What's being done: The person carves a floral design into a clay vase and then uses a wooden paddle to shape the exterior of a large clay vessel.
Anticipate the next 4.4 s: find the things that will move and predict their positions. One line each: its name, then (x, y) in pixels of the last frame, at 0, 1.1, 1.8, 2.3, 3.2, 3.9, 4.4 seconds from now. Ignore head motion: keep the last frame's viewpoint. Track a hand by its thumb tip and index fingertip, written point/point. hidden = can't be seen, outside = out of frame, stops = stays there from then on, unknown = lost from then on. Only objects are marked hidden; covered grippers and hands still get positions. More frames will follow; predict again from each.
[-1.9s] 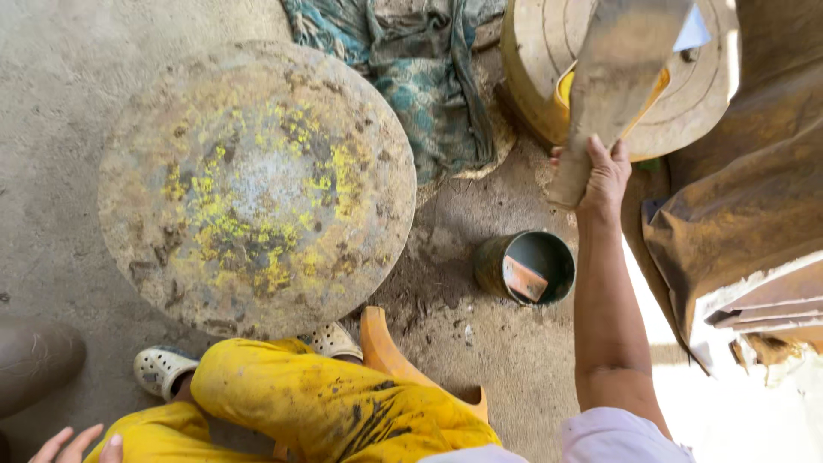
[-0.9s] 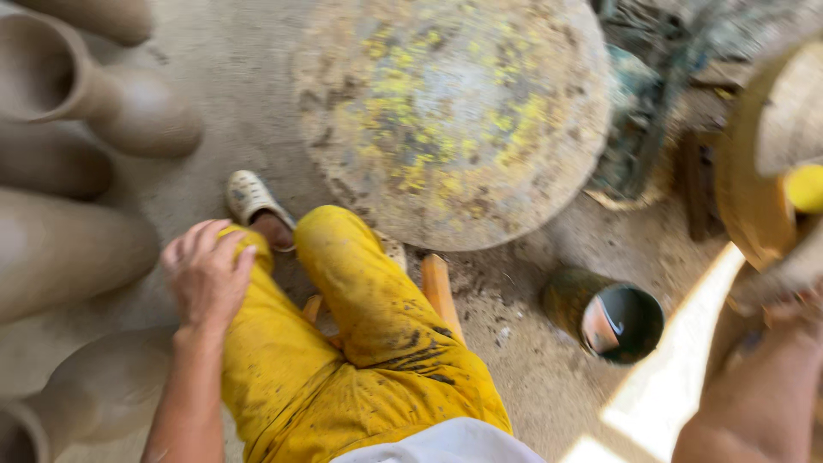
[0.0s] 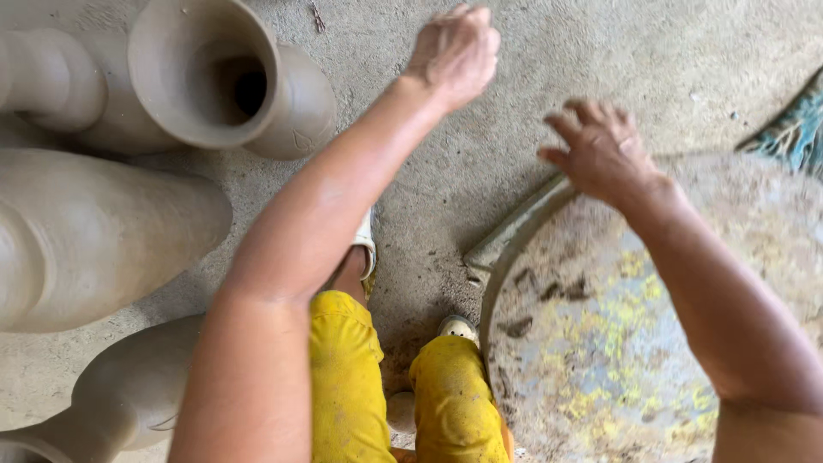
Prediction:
small clay vase with carved design: (244, 87) (244, 87) (244, 87) (244, 87) (266, 207) (255, 218) (227, 187)
left hand: (481, 50)/(470, 59) outside/(156, 11) outside unknown
right hand: (542, 157)/(543, 122) (431, 15)/(428, 16) outside outside (355, 234)/(350, 213) (349, 224)/(338, 200) (331, 184)/(327, 157)

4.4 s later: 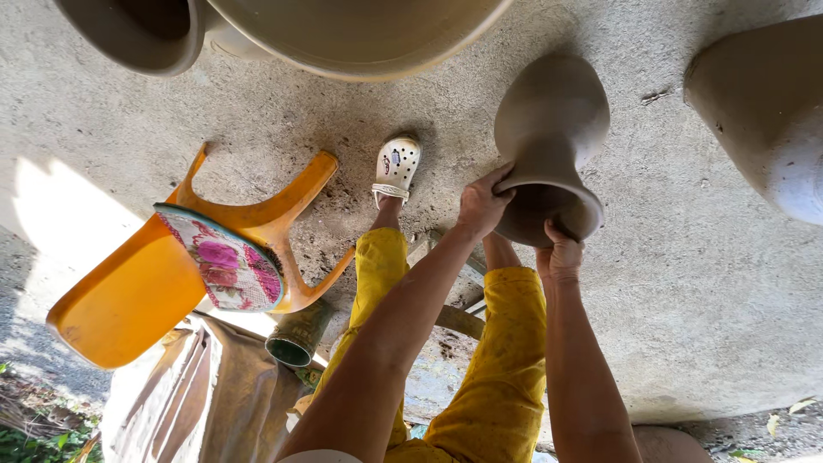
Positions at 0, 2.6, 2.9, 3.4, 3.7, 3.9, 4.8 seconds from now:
large clay vase: (765, 109) (683, 168) (564, 121) (479, 158) (537, 213) (532, 258) (501, 391)
small clay vase with carved design: (549, 145) hidden (554, 268) stops
right hand: (544, 221)/(561, 205) (693, 308)/outside (728, 253)/(703, 226) (664, 229)/(633, 199) (650, 324)/(632, 288) (617, 380)/(608, 345) outside/(430, 458)

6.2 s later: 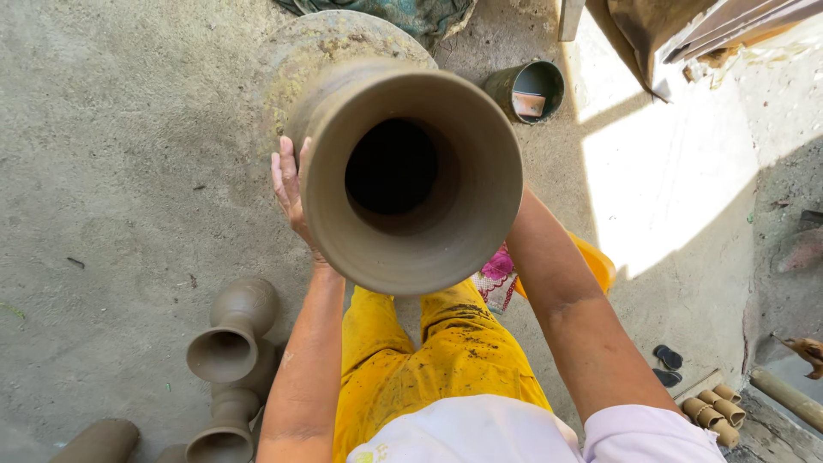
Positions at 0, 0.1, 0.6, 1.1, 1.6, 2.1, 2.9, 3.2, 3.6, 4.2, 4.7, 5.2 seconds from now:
wooden paddle: outside outside outside outside outside outside outside outside (600, 9) (432, 78) (471, 62) (403, 25)
large clay vase: (392, 167) (393, 166) (395, 193) (409, 179) (422, 115) (366, 133) (371, 147) (373, 152) (412, 179) (424, 208) (417, 209) (405, 196)
round paint-stained pottery wheel: (347, 71) (347, 71) (347, 71) (347, 71) (347, 71) (347, 71) (347, 71) (347, 71) (347, 71) (347, 71) (347, 71) (306, 163)
left hand: (337, 167)/(320, 143) (337, 170)/(317, 146) (316, 211)/(279, 186) (293, 240)/(258, 220) (308, 227)/(289, 185) (328, 268)/(275, 224) unknown
right hand: (492, 113)/(480, 94) (491, 117)/(479, 98) (466, 124)/(451, 109) (458, 88)/(440, 75) (431, 61)/(413, 40) (459, 91)/(430, 55) (524, 70)/(550, 38) (528, 31)/(555, 15) (562, 95)/(569, 59) (468, 144)/(485, 101) (475, 146)/(503, 119) (458, 95)/(445, 36)

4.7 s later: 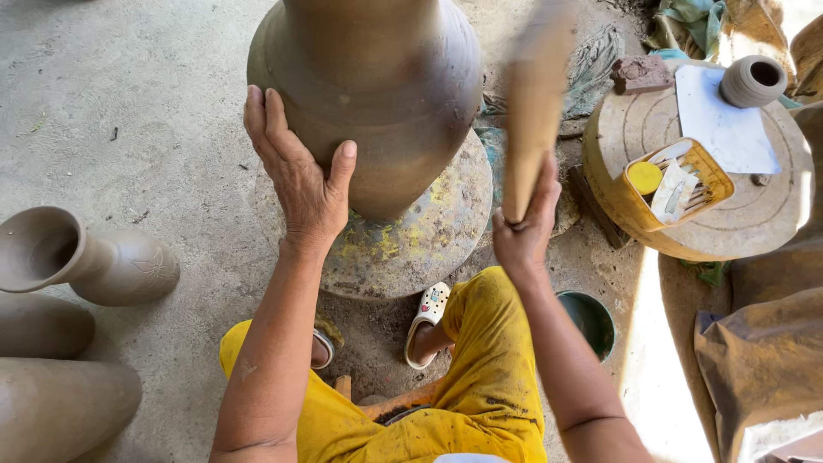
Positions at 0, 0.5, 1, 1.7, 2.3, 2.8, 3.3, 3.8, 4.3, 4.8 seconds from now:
wooden paddle: (535, 109) (505, 91) (542, 80) (498, 95) (498, 124) (563, 86) (511, 111) (528, 90) (515, 66) (551, 70)
left hand: (355, 147)/(275, 100) (330, 133)/(257, 67) (345, 134)/(259, 72) (341, 125)/(255, 67) (327, 116)/(254, 58) (348, 113)/(263, 62) (325, 107)/(258, 54) (339, 107)/(260, 59) (340, 110)/(262, 54) (334, 99)/(266, 59)
right hand: (505, 214)/(535, 160) (521, 170)/(534, 109) (524, 171)/(546, 104) (507, 187)/(530, 128) (492, 203)/(517, 150) (521, 178)/(548, 131) (490, 201)/(506, 152) (517, 189)/(536, 142) (544, 149)/(555, 90) (544, 163)/(559, 104)

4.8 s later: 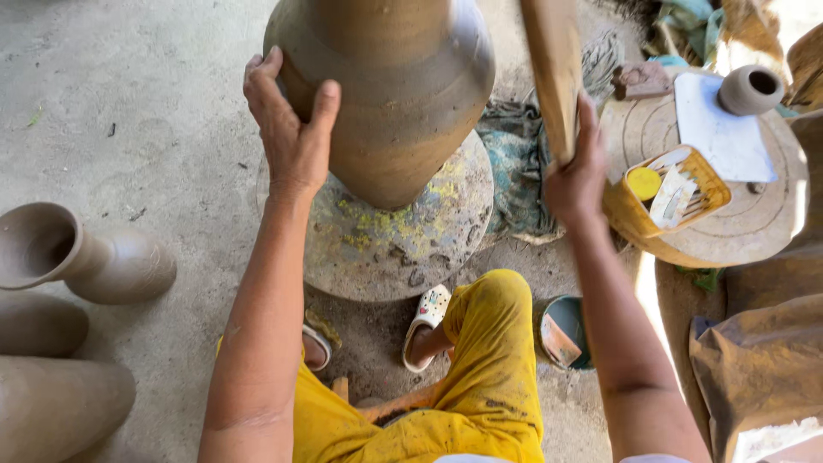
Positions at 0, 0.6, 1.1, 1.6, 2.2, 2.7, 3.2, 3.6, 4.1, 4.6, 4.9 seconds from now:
wooden paddle: (553, 71) (550, 87) (506, 99) (536, 102) (494, 101) (571, 71) (510, 72) (562, 93) (495, 85) (554, 89) (522, 82)
large clay vase: (381, 84) (378, 90) (373, 88) (375, 84) (368, 85) (366, 84) (371, 78) (373, 81) (364, 81) (372, 82) (364, 80)
left hand: (338, 95)/(270, 55) (340, 98)/(264, 50) (352, 98)/(265, 58) (337, 93)/(263, 63) (339, 92)/(254, 55) (329, 97)/(245, 46) (350, 91)/(257, 46) (321, 88)/(243, 54) (329, 99)/(257, 54) (334, 94)/(261, 58) (335, 93)/(249, 49)
right hand: (545, 163)/(562, 104) (510, 182)/(529, 136) (513, 193)/(539, 143) (489, 202)/(507, 162) (468, 199)/(507, 142) (536, 150)/(557, 92) (536, 176)/(539, 108) (482, 191)/(508, 148) (505, 187)/(525, 121) (482, 193)/(514, 145) (476, 188)/(514, 131)

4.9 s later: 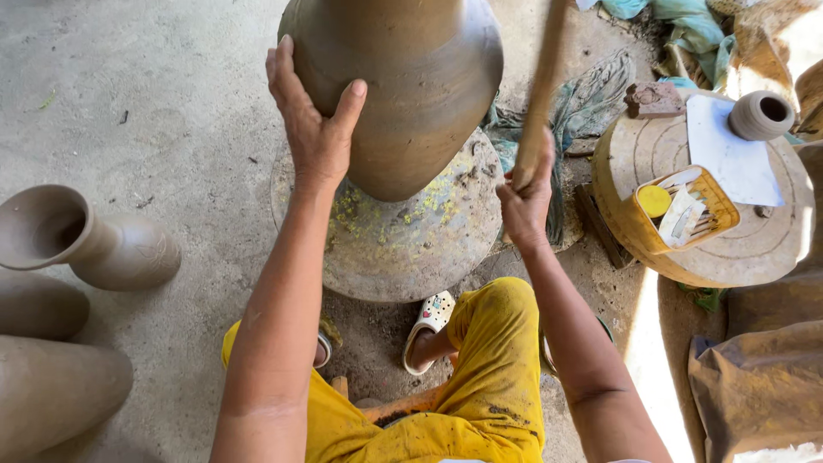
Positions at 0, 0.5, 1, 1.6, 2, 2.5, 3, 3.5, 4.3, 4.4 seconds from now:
wooden paddle: (544, 90) (521, 69) (566, 91) (561, 89) (593, 90) (493, 127) (510, 104) (533, 74) (494, 121) (503, 100)
left hand: (364, 87)/(283, 40) (365, 105)/(290, 51) (375, 111)/(297, 70) (349, 89)/(269, 44) (368, 93)/(279, 54) (356, 86)/(276, 62) (351, 89)/(277, 55) (375, 110)/(283, 62) (383, 113)/(292, 71) (375, 112)/(291, 70)
right hand: (491, 192)/(532, 137) (541, 152)/(554, 81) (512, 194)/(550, 135) (502, 180)/(535, 131) (511, 192)/(561, 138) (475, 215)/(509, 163) (488, 196)/(507, 146) (532, 160)/(547, 89) (494, 199)/(515, 143) (506, 193)/(528, 136)

